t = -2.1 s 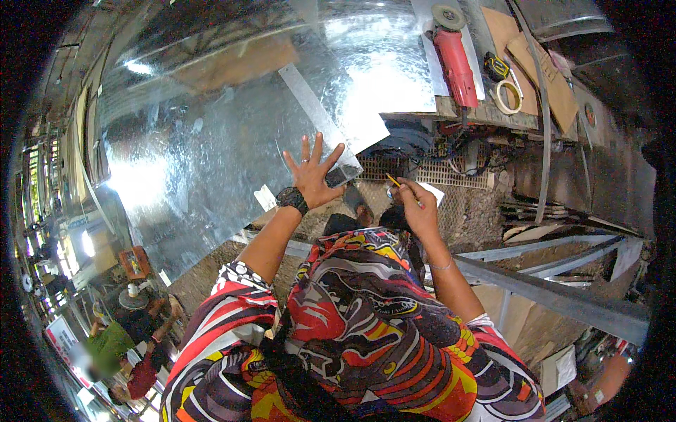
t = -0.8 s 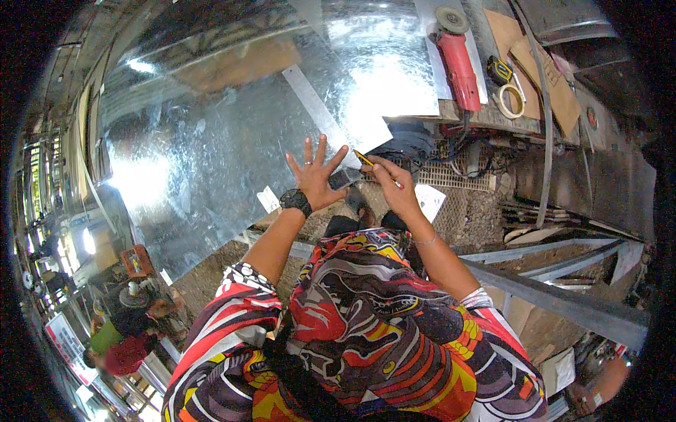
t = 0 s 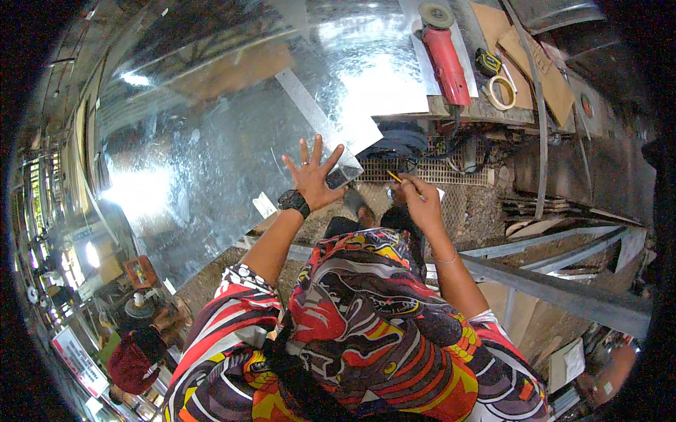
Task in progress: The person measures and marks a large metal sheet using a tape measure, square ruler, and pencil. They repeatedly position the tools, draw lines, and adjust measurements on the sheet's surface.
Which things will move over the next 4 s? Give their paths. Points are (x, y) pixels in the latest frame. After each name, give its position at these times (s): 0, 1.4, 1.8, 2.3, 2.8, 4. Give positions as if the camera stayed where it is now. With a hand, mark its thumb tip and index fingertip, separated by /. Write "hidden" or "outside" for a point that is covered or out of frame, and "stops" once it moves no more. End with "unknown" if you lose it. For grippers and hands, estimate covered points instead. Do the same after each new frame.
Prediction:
yellow pencil: (401, 183) (374, 159) (397, 180) (408, 183) (414, 177) (395, 157)
right hand: (404, 183)/(397, 180) (377, 162)/(371, 160) (400, 179)/(396, 177) (410, 183)/(404, 180) (417, 178)/(414, 174) (401, 159)/(395, 154)

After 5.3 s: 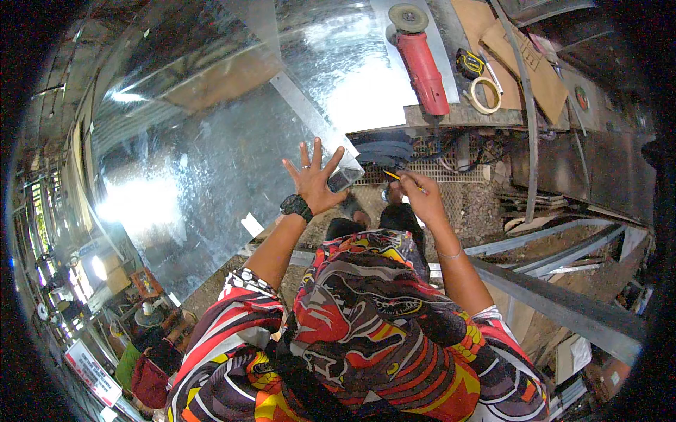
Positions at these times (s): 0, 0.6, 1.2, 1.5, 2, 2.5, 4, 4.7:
metal try square: (318, 124) (319, 127) (319, 124) (318, 123) (319, 123) (316, 131) outside outside
yellow pencil: (399, 179) (389, 172) (374, 160) (372, 159) (372, 162) (401, 183) (485, 28) (462, 21)
large shiny metal sheet: (209, 161) (209, 161) (209, 161) (209, 161) (209, 161) (209, 161) (212, 149) (214, 181)
right hand: (404, 179)/(399, 177) (394, 175)/(389, 170) (380, 160)/(373, 155) (378, 159)/(371, 155) (376, 158)/(374, 160) (403, 184)/(400, 179) (470, 26)/(472, 8) (458, 24)/(456, 13)

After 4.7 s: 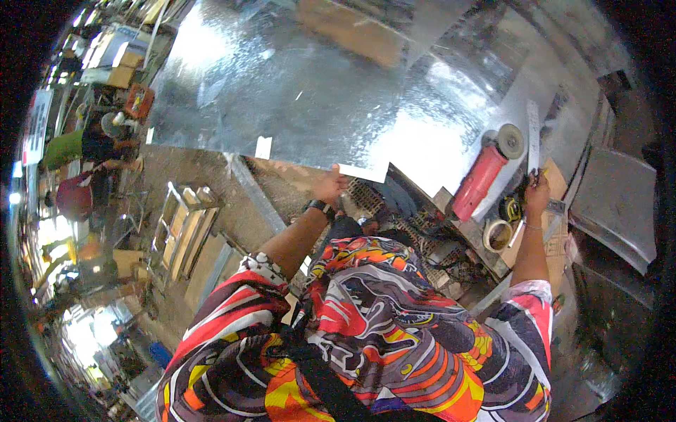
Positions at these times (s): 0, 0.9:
metal try square: (533, 142) (522, 169)
yellow pencil: (537, 179) (522, 227)
large shiny metal sheet: (277, 90) (315, 71)
left hand: (337, 164)/(345, 171) (377, 213)/(376, 208)
right hand: (531, 178)/(539, 171) (503, 238)/(517, 224)

